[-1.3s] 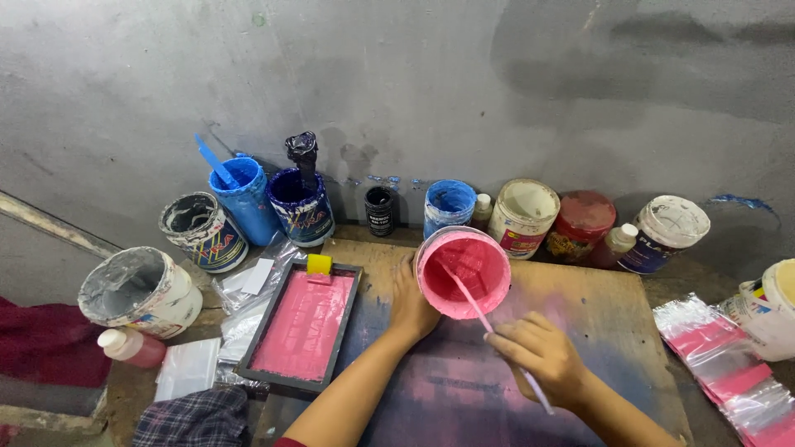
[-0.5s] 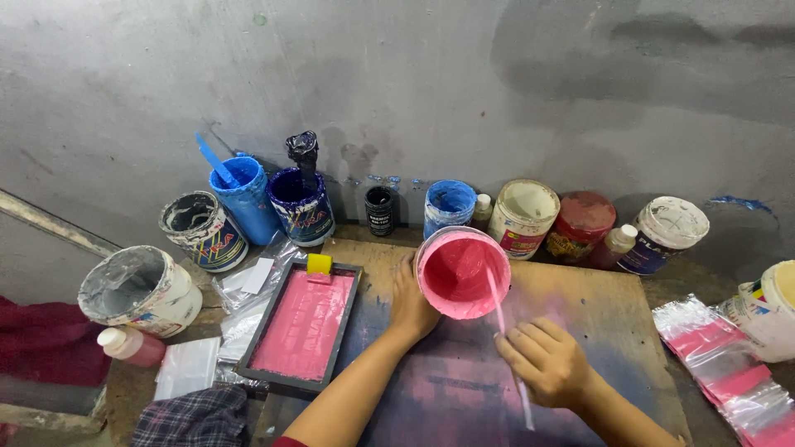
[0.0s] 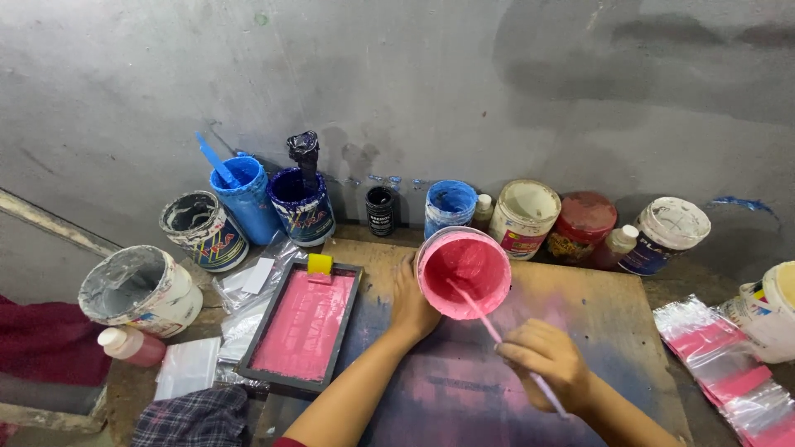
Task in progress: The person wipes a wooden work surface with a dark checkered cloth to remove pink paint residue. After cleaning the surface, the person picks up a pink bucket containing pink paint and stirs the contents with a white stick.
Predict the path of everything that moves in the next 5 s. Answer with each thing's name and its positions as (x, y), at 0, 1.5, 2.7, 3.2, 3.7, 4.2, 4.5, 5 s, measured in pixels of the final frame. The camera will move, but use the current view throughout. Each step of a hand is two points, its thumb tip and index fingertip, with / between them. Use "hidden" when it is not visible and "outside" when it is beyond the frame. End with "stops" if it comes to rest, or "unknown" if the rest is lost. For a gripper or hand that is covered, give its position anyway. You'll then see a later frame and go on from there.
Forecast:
white stirring stick: (508, 349) (522, 327) (534, 326) (537, 327) (537, 325) (532, 329) (527, 327) (522, 337)
right hand: (503, 359)/(499, 351) (515, 327)/(507, 318) (533, 332)/(524, 326) (537, 331)/(527, 326) (538, 328)/(528, 322) (528, 334)/(524, 329) (522, 327)/(518, 319) (519, 337)/(512, 329)

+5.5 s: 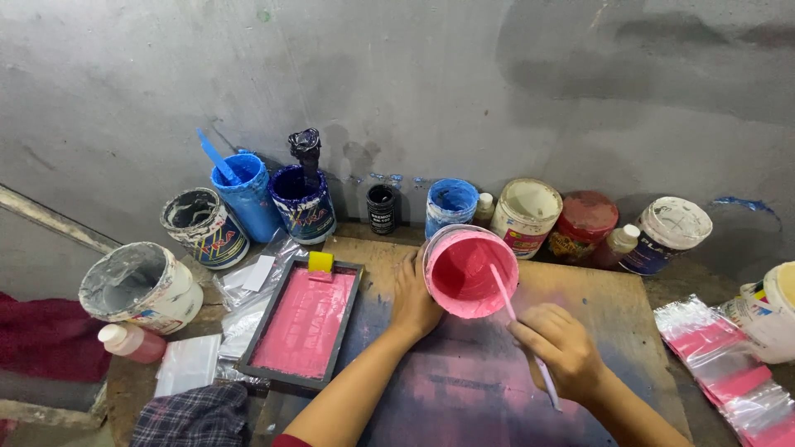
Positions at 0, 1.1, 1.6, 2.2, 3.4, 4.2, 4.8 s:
white stirring stick: (522, 334) (512, 328) (516, 327) (521, 321) (537, 327) stops
right hand: (521, 334)/(513, 328) (510, 331)/(501, 322) (516, 332)/(509, 324) (523, 326)/(509, 316) (531, 329)/(522, 320) stops

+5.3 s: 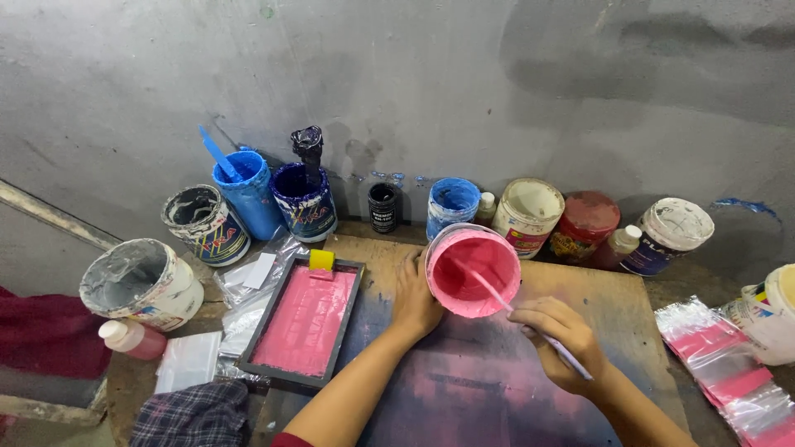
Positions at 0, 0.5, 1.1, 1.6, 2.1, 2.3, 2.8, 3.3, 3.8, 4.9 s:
pink paint bucket: (473, 271) (475, 271) (485, 269) (481, 270) (482, 270) (486, 269) (486, 269) (494, 274) (478, 253) (469, 256)
white stirring stick: (523, 319) (537, 331) (511, 340) (517, 338) (519, 340) (508, 352) (506, 354) (547, 348) (569, 278) (473, 222)
left hand: (449, 292)/(432, 246) (450, 292)/(432, 246) (452, 290)/(434, 248) (448, 289)/(436, 248) (449, 288)/(438, 248) (447, 288)/(436, 248) (459, 296)/(434, 245) (475, 308)/(447, 252) (464, 293)/(434, 255) (464, 296)/(430, 270)
right hand: (526, 327)/(512, 319) (530, 331)/(523, 324) (508, 348)/(499, 335) (515, 345)/(505, 329) (519, 345)/(508, 332) (502, 362)/(498, 348) (502, 359)/(496, 352) (545, 352)/(527, 343) (526, 290)/(534, 258) (529, 296)/(532, 254)

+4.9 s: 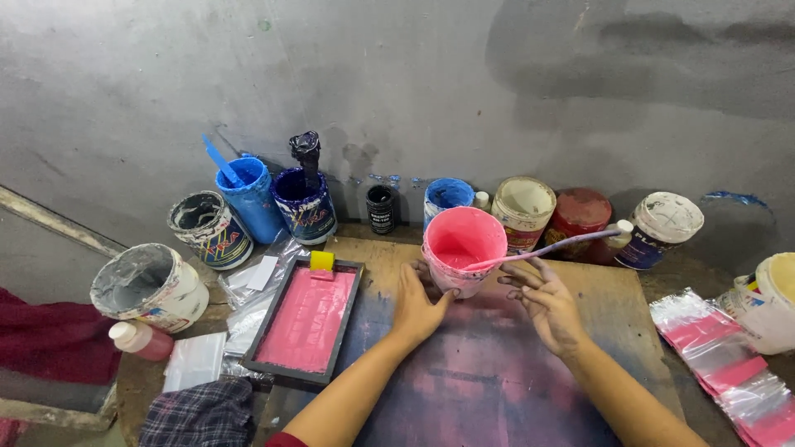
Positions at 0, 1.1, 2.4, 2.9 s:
pink paint bucket: (462, 253) (400, 233) stops
dark checkered cloth: (199, 415) (199, 415) (166, 422) (174, 422)
left hand: (459, 293)/(426, 269) (440, 304)/(395, 271) (224, 405)/(232, 401) (245, 429)/(247, 424)
right hand: (523, 291)/(525, 250) (449, 293)/(468, 249) (290, 397)/(271, 386) (283, 409)/(268, 391)

